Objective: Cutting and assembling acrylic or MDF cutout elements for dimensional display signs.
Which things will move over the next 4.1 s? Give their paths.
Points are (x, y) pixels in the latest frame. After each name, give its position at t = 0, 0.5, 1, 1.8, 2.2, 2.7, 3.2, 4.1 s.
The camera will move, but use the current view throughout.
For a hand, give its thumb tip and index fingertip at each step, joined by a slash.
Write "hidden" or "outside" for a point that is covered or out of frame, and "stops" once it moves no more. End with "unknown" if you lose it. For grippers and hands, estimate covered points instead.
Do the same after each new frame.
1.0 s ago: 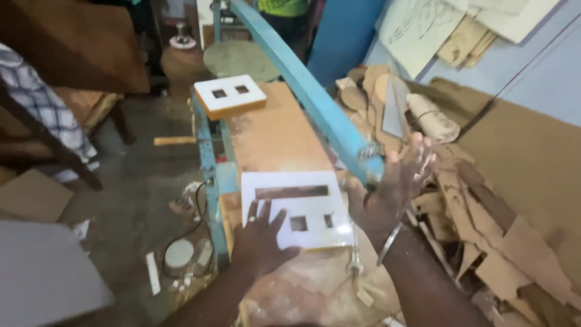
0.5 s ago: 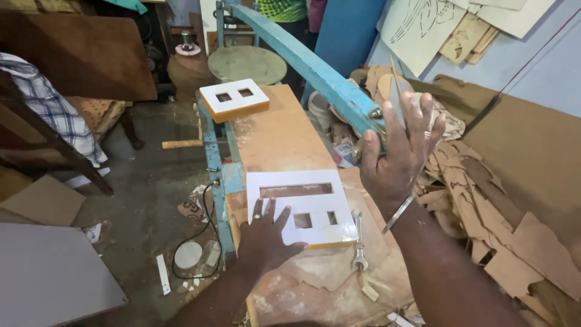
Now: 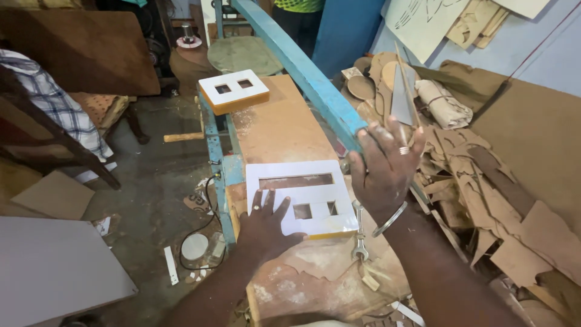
steel open-ended wrench: (360, 232) (360, 232) (360, 232) (360, 232) (368, 243) (424, 210) (412, 155) (402, 191)
long light-blue scroll saw arm: (304, 69) (281, 60) (279, 78) (289, 104) (297, 107) (295, 109) (292, 98) (288, 97)
left hand: (304, 239)/(286, 197) (377, 97)/(356, 74) (416, 134)/(390, 141) (404, 172)/(376, 175) (416, 166)/(388, 180) (408, 173)/(385, 184) (401, 156)/(393, 168) (375, 168)/(374, 166)
right hand: (354, 151)/(362, 132) (359, 168)/(359, 160) (347, 183)/(344, 169) (359, 216)/(376, 196) (364, 221)/(383, 201) (452, 178)/(441, 183) (433, 111)/(422, 118) (419, 175)/(423, 178)

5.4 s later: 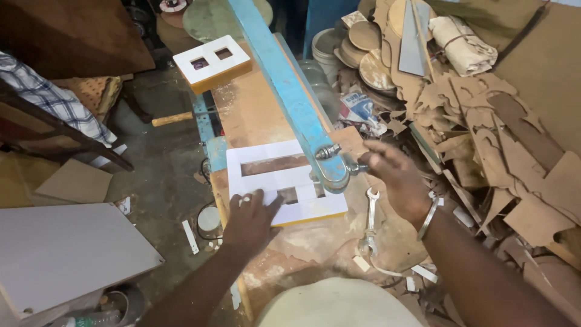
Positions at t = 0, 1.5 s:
white panel box with a long slot and two small cutouts: (285, 183) (246, 104)
left hand: (278, 230)/(278, 197) (257, 138)/(255, 112)
right hand: (383, 157)/(366, 144) (392, 207)/(397, 194)

